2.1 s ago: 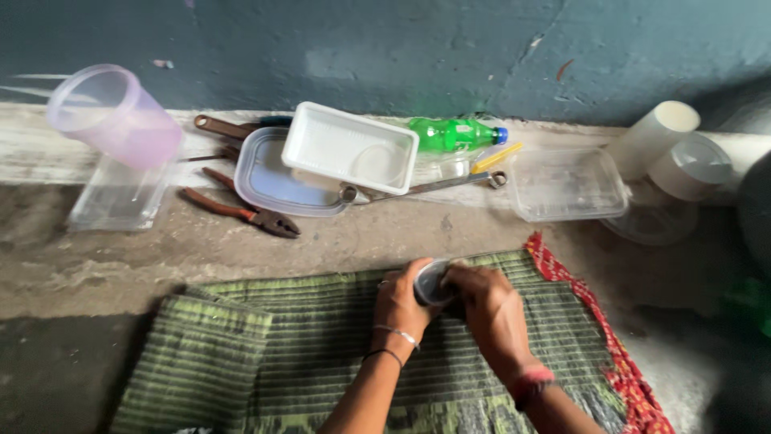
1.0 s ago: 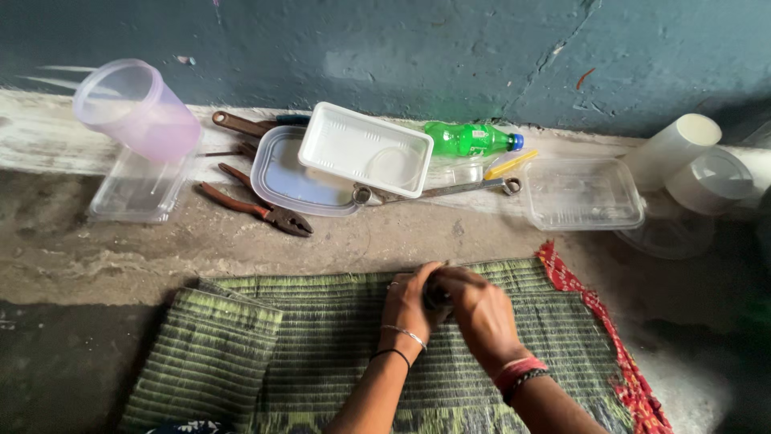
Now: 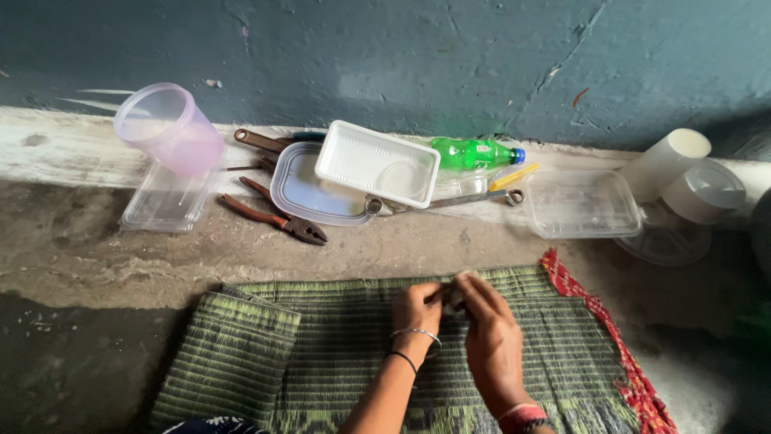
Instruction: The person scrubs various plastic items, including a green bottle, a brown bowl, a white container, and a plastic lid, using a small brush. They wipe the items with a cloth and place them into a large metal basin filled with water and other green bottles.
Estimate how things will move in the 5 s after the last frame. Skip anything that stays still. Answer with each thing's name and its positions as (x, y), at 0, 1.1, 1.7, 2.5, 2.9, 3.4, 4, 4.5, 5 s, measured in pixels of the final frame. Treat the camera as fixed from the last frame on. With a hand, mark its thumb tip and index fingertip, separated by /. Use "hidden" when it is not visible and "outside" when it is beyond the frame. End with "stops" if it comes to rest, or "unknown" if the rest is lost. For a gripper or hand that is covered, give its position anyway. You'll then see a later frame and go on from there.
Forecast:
small clear plastic cup: (446, 297) (426, 281) (490, 281) hidden hidden hidden hidden hidden hidden
dirty striped rag: (457, 295) (440, 262) (520, 309) outside (541, 235) (438, 221) (428, 239) (447, 270) (485, 278)
steel double ring wrench: (446, 201) (446, 201) (446, 201) (446, 201) (446, 201) (446, 201) (444, 225) (472, 261) (473, 316)
left hand: (446, 290)/(446, 283) (420, 288)/(425, 286) (467, 281)/(473, 281) (691, 247)/(663, 226) (510, 264)/(493, 242) (410, 249)/(391, 217) (403, 243)/(394, 219) (390, 242)/(387, 243) (404, 276)/(398, 313)
right hand: (474, 310)/(463, 277) (435, 272)/(451, 248) (516, 264)/(499, 279) outside (542, 224)/(539, 221) (451, 232)/(450, 197) (445, 230)/(439, 223) (446, 266)/(455, 261) (476, 275)/(473, 267)

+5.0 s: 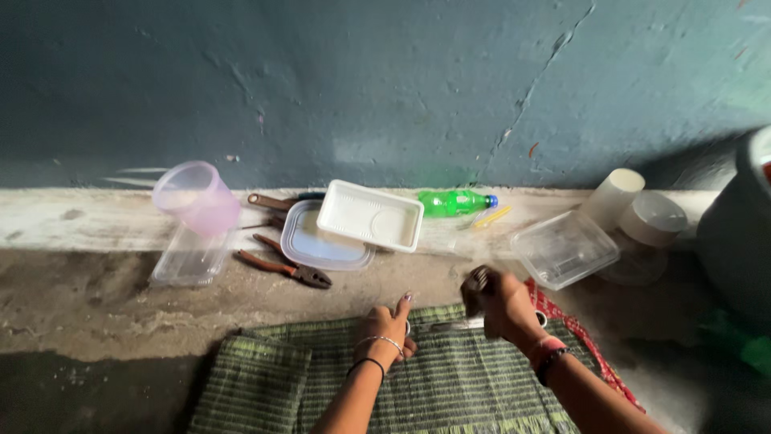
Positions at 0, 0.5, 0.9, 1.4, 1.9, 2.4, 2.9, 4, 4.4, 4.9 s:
dirty striped rag: (478, 291) (434, 303) (531, 293) (446, 309) (505, 284) (457, 293) (543, 290) (434, 312) (519, 308) (426, 303)
steel double ring wrench: (470, 323) (481, 307) (474, 307) (479, 305) (470, 306) (479, 305) (475, 307) (481, 305) (474, 308) (481, 306)
left hand: (408, 295)/(406, 329) (401, 305)/(402, 317) (399, 302)/(405, 312) (397, 301)/(403, 309) (398, 302)/(404, 311) stops
right hand: (470, 288)/(468, 283) (441, 335)/(424, 300) (532, 312)/(532, 282) (413, 340)/(417, 301) (490, 302)/(502, 279) (440, 332)/(455, 291) (499, 321)/(515, 293) (454, 321)/(440, 301) (540, 310)/(542, 286) (429, 317)/(422, 309)

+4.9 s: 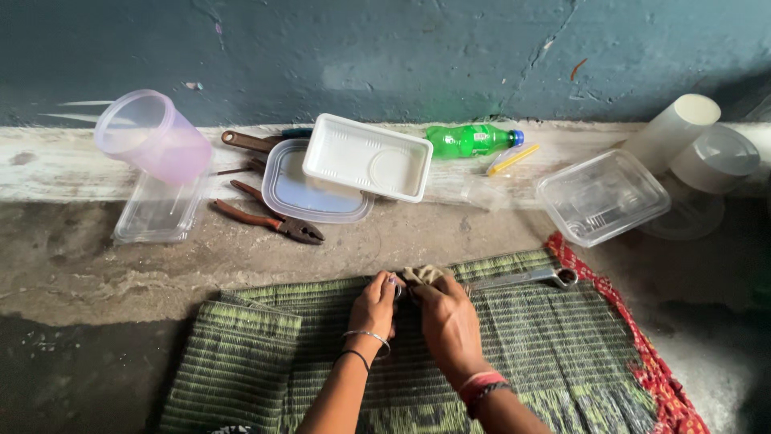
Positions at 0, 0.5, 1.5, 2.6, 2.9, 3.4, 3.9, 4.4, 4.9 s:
dirty striped rag: (422, 280) (491, 262) (456, 262) (490, 289) (521, 291) (442, 249) (463, 273) (534, 294) (549, 297)
steel double ring wrench: (487, 283) (475, 276) (495, 318) (475, 276) (476, 280) (491, 284) (475, 281) stops
left hand: (392, 276)/(403, 285) (410, 290)/(399, 278) (423, 255)/(414, 301) (398, 234)/(400, 269) (404, 239)/(404, 280) (417, 235)/(408, 269) (406, 235)/(400, 270) (402, 237)/(400, 275) (400, 238)/(399, 274)
right hand: (424, 296)/(416, 287) (518, 309)/(517, 268) (475, 291)/(478, 270) (507, 299)/(493, 266) (577, 291)/(543, 281) (436, 264)/(448, 223) (469, 288)/(479, 241) (554, 314)/(535, 285) (569, 310)/(566, 282)

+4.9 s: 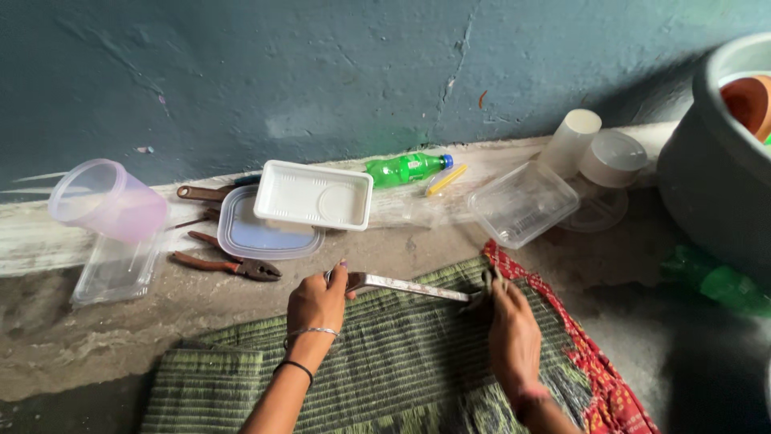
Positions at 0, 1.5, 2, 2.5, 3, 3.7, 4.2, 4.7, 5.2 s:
dirty striped rag: (484, 295) (366, 283) (406, 294) (374, 274) (405, 272) (387, 303) (496, 300) (428, 300) (461, 296)
steel double ring wrench: (416, 288) (433, 290) (462, 309) (453, 305) (450, 299) (441, 296) (436, 292) (431, 289) (437, 295)
left hand: (344, 260)/(349, 293) (349, 247)/(376, 244) (317, 251)/(363, 250) (311, 234)/(376, 227) (312, 225)/(368, 221) (313, 230)/(362, 227) (309, 221)/(361, 220) (310, 224)/(355, 223) (337, 234)/(362, 235)
right hand: (502, 304)/(496, 280) (376, 298)/(380, 253) (425, 289)/(423, 263) (384, 299)/(396, 286) (421, 321)/(412, 286) (400, 306)/(378, 280) (503, 305)/(499, 280) (439, 302)/(426, 274) (467, 305)/(456, 270)

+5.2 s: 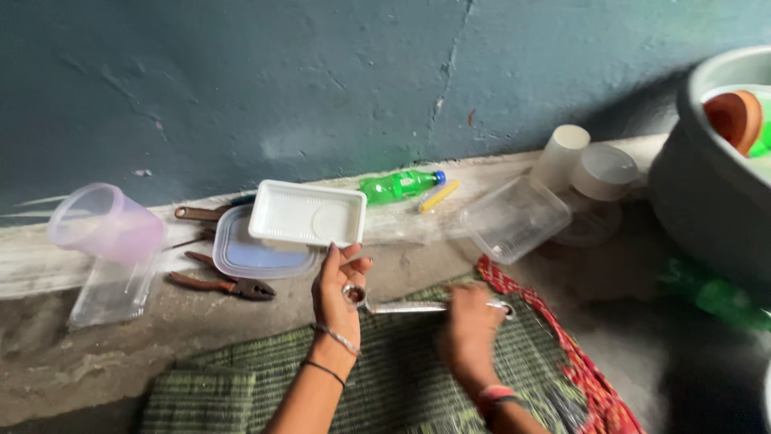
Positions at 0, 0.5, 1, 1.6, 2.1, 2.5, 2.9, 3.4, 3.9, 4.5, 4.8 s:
dirty striped rag: (453, 309) (403, 327) (483, 325) (410, 304) (522, 280) outside outside outside (593, 293) (325, 270) (275, 281)
steel double ring wrench: (428, 307) (419, 312) (423, 307) (412, 291) (490, 268) (740, 339) outside outside outside hidden hidden
left hand: (329, 248)/(355, 249) (320, 257)/(342, 257) (352, 267)/(357, 258) (339, 279)/(346, 282) (386, 242)/(394, 248) (594, 274)/(602, 291) outside (762, 399)/(727, 328) (574, 333)/(550, 257) (340, 315)/(321, 260) (286, 318)/(263, 272)
right hand: (460, 317)/(448, 283) (413, 325)/(402, 298) (482, 295)/(469, 295) (422, 301)/(412, 279) (534, 292)/(526, 271) outside outside outside (607, 294)/(610, 273) (331, 268)/(325, 255) (282, 277)/(275, 266)

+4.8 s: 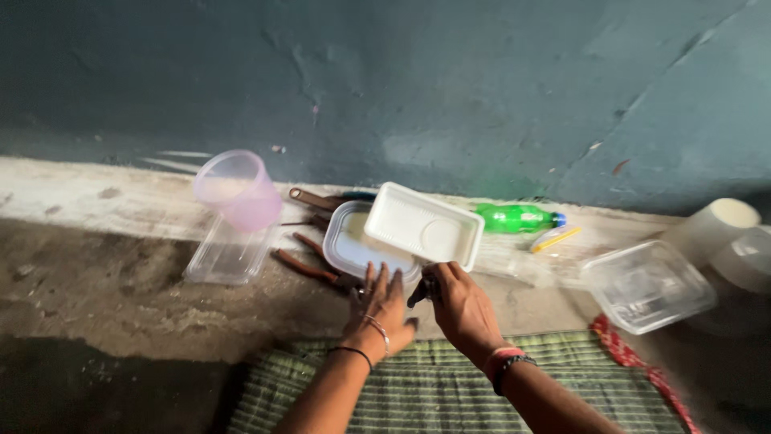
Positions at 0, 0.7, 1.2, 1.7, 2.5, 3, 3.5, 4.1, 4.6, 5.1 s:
dirty striped rag: (425, 288) (358, 289) (387, 305) (517, 370) (546, 352) (542, 356) (547, 371) (570, 377) (539, 355) (501, 373)
red-handled pliers: (331, 277) (345, 266) (371, 289) (480, 356) (509, 386) (509, 368) (515, 381) (529, 400) (529, 376) (524, 385)
left hand: (414, 326)/(395, 270) (352, 318)/(338, 272) (349, 300)/(317, 274) (432, 316)/(421, 312) (479, 397)/(468, 352) (482, 324)/(480, 328) (495, 321)/(496, 317) (482, 349)/(505, 382) (462, 324)/(484, 345) (440, 318)/(471, 346)
right hand: (433, 285)/(428, 272) (372, 284)/(373, 270) (377, 315)/(397, 300) (517, 388)/(504, 369) (540, 341)/(544, 334) (545, 353)/(542, 339) (559, 358)/(550, 368) (584, 349)/(570, 367) (531, 344)/(544, 336) (496, 400)/(503, 342)

